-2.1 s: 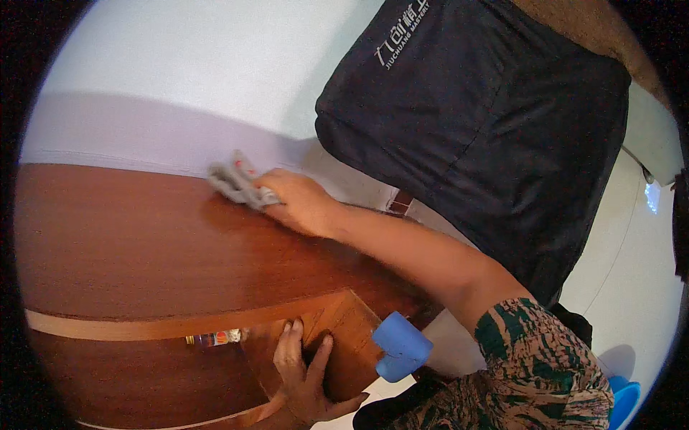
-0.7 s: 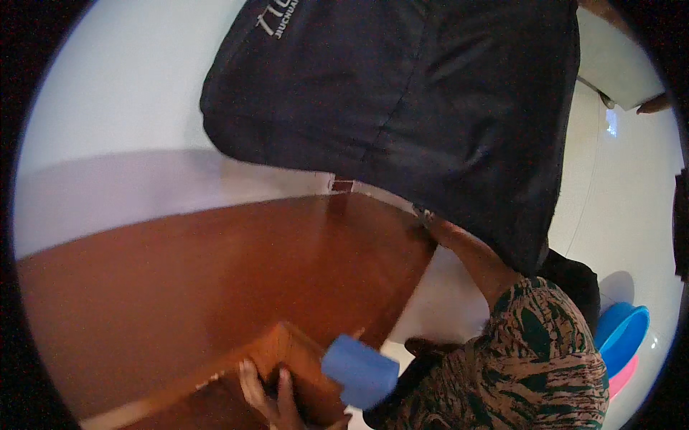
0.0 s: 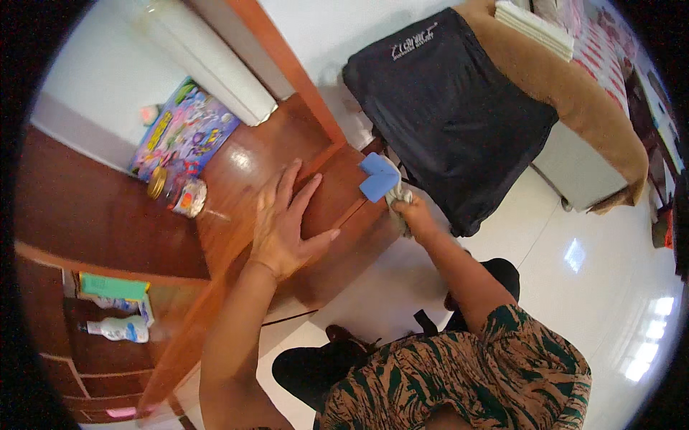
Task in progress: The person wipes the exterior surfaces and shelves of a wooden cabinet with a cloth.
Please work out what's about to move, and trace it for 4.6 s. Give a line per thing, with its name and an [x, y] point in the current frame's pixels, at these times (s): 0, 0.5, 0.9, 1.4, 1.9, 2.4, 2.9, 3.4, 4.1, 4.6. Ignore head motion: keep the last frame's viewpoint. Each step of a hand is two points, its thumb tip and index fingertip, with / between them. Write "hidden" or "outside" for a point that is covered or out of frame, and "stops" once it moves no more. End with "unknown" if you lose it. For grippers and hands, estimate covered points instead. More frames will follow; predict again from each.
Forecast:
grey cleaning cloth: [399, 206] [366, 217] [377, 221] [368, 220] [399, 250] [370, 280] [335, 315] [269, 327] [272, 316] [381, 216]
left hand: [334, 231]/[316, 176] [312, 241]/[271, 191] [253, 310]/[228, 275] [255, 307]/[234, 273] [255, 320]/[232, 283] [271, 318]/[244, 287] [281, 316]/[255, 275] [247, 304]/[228, 279] [185, 317]/[187, 318] [182, 321]/[185, 321]
right hand: [392, 203]/[389, 197] [352, 230]/[371, 201] [365, 230]/[386, 212] [360, 228]/[378, 198] [393, 253]/[396, 246] [383, 269]/[381, 265] [323, 302]/[318, 299] [269, 314]/[262, 311] [270, 311]/[271, 300] [380, 205]/[372, 199]

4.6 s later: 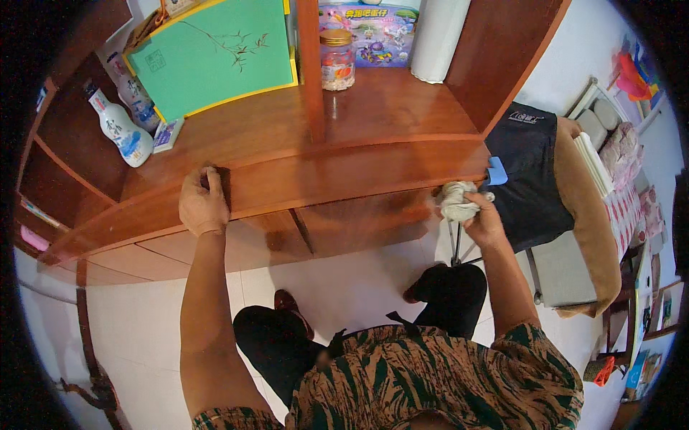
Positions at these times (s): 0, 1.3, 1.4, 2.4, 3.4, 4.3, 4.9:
grey cleaning cloth: [460, 201] [369, 251] [368, 254] [411, 249] [438, 201] [382, 261] [343, 267]
right hand: [467, 192]/[458, 187] [370, 250]/[366, 245] [368, 253]/[364, 250] [413, 234]/[407, 234] [448, 196]/[442, 189] [387, 257]/[385, 255] [348, 266]/[343, 261]

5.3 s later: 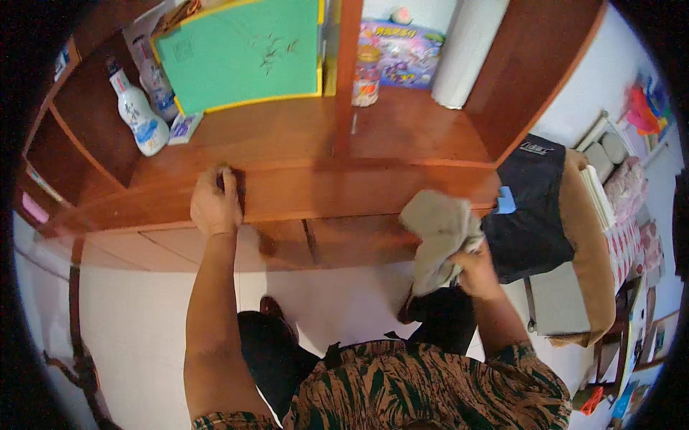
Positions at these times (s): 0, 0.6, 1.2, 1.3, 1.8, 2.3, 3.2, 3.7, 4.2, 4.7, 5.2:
grey cleaning cloth: [441, 236] [455, 126] [449, 123] [449, 131] [357, 151] [464, 146] [443, 121] [411, 111] [397, 100] [391, 116] [353, 138]
right hand: [447, 253]/[446, 221] [450, 146]/[464, 126] [453, 141]/[455, 123] [454, 151]/[456, 131] [366, 177]/[356, 150] [467, 159]/[469, 143] [445, 138]/[447, 120] [415, 124]/[416, 113] [400, 110]/[398, 100] [399, 136]/[393, 116] [363, 154]/[350, 131]

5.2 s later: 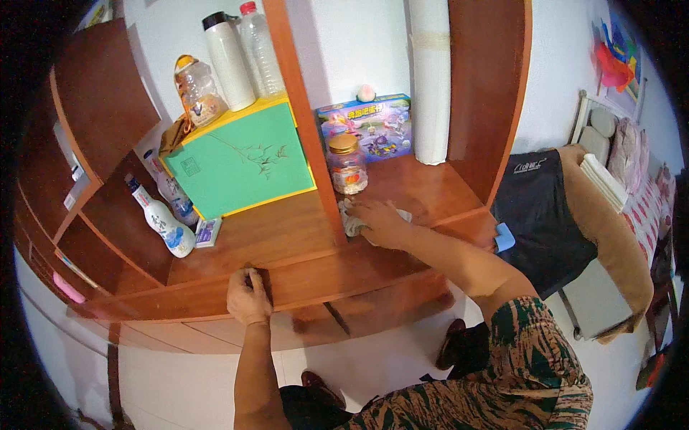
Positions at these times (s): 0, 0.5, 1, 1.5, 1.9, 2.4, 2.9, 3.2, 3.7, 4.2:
grey cleaning cloth: [353, 218] [348, 217] [339, 206] [351, 225] [350, 218] [344, 202] [352, 197] [354, 200] [359, 224] [342, 208]
right hand: [365, 231]/[349, 213] [363, 229]/[348, 216] [351, 215]/[341, 198] [368, 239]/[355, 222] [367, 229]/[353, 212] [356, 208]/[344, 194] [366, 207]/[354, 190] [366, 209]/[355, 193] [377, 232]/[363, 216] [356, 220]/[347, 209]

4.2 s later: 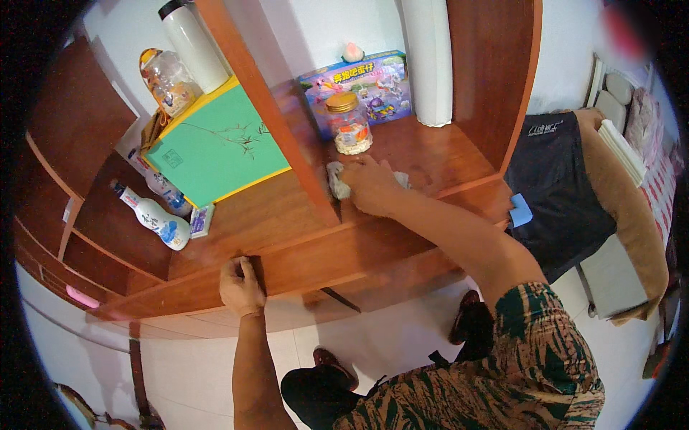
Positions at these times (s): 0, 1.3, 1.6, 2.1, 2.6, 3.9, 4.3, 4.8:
grey cleaning cloth: [339, 181] [441, 152] [435, 149] [431, 166] [415, 163] [437, 165] [397, 202] [446, 203]
left hand: [243, 257]/[242, 261] [240, 258]/[238, 258] [238, 261]/[232, 259] [237, 261]/[232, 261] [242, 258]/[240, 262] [244, 258]/[242, 261] [246, 256]/[244, 259] [270, 297]/[273, 286]
right hand: [355, 192]/[345, 180] [454, 164]/[448, 150] [447, 158]/[440, 145] [450, 178]/[440, 163] [429, 172]/[419, 157] [452, 177]/[443, 162] [418, 220]/[404, 203] [458, 222]/[456, 205]

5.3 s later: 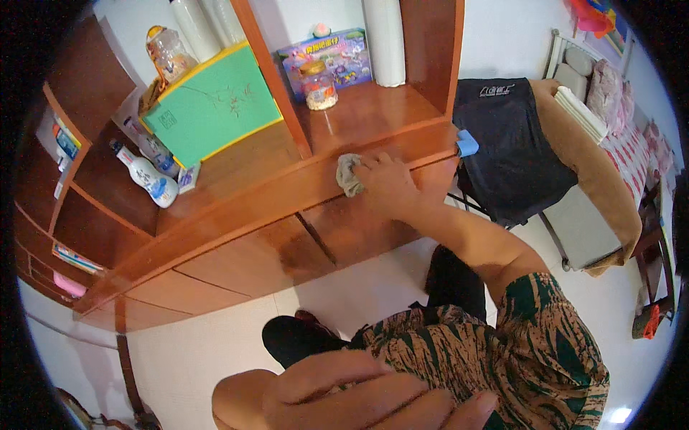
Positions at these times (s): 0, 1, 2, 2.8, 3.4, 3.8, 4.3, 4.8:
grey cleaning cloth: [350, 174] [371, 158] [363, 163] [247, 210] [269, 209] [217, 183] [224, 194] [280, 152]
left hand: [439, 411]/[464, 378] [335, 317]/[337, 307] [338, 315]/[340, 308] [258, 265]/[232, 248] [270, 228]/[263, 199] [219, 204]/[211, 177] [239, 185]/[221, 189] [293, 159]/[287, 145]
right hand: [367, 188]/[360, 171] [383, 172]/[382, 161] [379, 175]/[368, 161] [277, 226]/[252, 191] [353, 154]/[351, 126] stops

